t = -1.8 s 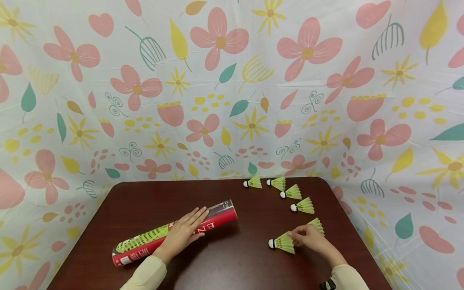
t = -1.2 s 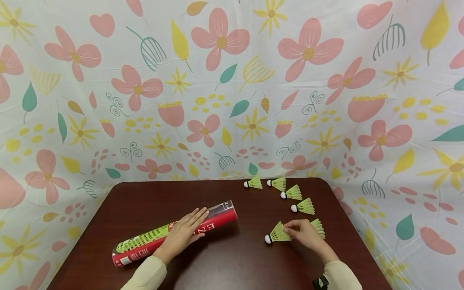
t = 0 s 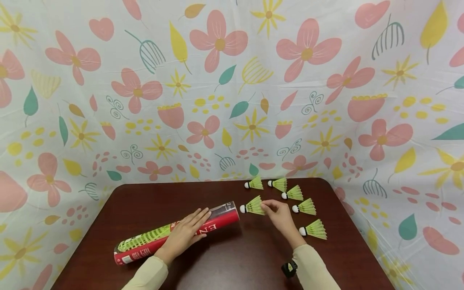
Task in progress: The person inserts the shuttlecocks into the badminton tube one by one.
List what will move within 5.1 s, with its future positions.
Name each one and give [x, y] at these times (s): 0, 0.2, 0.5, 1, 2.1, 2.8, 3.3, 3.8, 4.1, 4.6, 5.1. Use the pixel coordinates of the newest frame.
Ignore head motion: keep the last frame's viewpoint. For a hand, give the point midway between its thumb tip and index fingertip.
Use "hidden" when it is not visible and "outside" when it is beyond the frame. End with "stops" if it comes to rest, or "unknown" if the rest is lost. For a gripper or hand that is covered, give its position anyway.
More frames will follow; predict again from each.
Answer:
yellow-green shuttlecock: [253, 206] [248, 205] [244, 206] [240, 208] hidden hidden hidden hidden hidden hidden hidden
right hand: [268, 205] [263, 204] [256, 205] [250, 207] [246, 211] [265, 208] [294, 209] [326, 217] [333, 223] [329, 229] [325, 231]

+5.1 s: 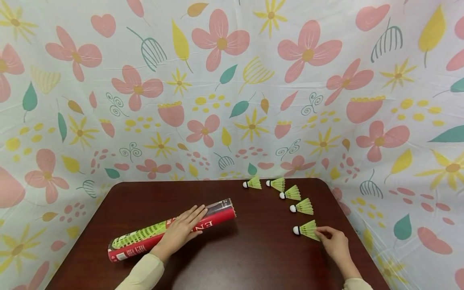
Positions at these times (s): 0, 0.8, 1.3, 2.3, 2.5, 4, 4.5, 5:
yellow-green shuttlecock: [307, 230] [293, 221] [280, 212] [252, 202] [247, 203] [237, 210] hidden hidden
right hand: [323, 230] [310, 224] [298, 217] [269, 205] [264, 206] [246, 211] [244, 214] [244, 215]

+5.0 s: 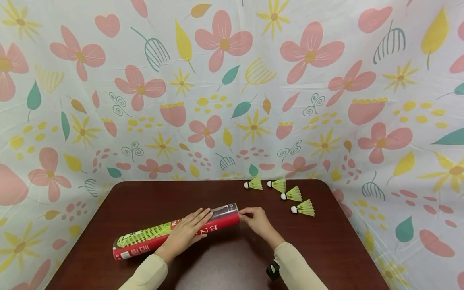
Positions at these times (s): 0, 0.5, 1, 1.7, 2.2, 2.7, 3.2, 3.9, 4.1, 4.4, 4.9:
yellow-green shuttlecock: [304, 208] [304, 208] [304, 208] [304, 208] [304, 208] [305, 208] [304, 209] [291, 206] [287, 206] [281, 205] [271, 205]
right hand: [245, 215] [256, 212] [276, 207] [300, 200] [315, 200] [319, 207] [318, 209] [306, 207] [302, 207] [296, 206] [286, 207]

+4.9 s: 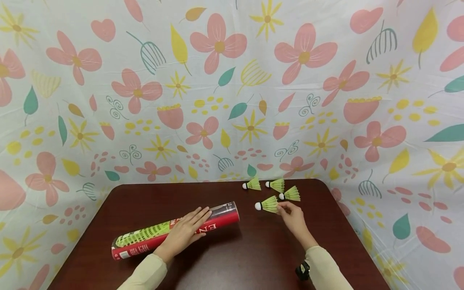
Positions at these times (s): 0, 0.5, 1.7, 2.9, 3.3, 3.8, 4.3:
yellow-green shuttlecock: [268, 205] [257, 206] [244, 210] hidden hidden hidden hidden
right hand: [284, 206] [273, 208] [255, 212] [247, 215] [248, 215] [257, 213] [275, 200]

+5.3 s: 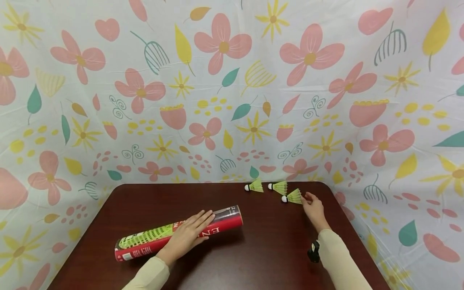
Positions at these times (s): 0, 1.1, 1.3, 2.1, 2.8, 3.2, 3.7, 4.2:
yellow-green shuttlecock: [293, 197] [288, 203] [285, 203] [264, 202] [248, 210] [243, 212] [241, 213] hidden
right hand: [312, 194] [304, 203] [301, 204] [280, 204] [263, 211] [255, 215] [252, 216] [248, 219]

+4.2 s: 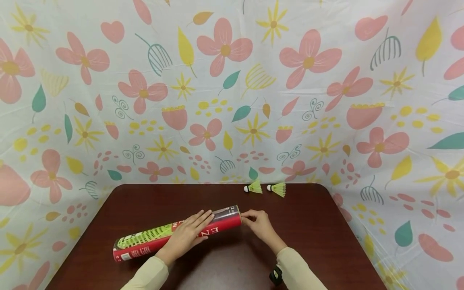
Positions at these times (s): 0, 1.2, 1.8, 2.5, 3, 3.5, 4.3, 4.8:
yellow-green shuttlecock: [278, 189] [278, 189] [278, 189] [276, 189] [276, 189] [276, 194] [268, 196] [258, 201]
right hand: [247, 218] [263, 207] [288, 188] [288, 190] [287, 193] [288, 194] [283, 198] [274, 202]

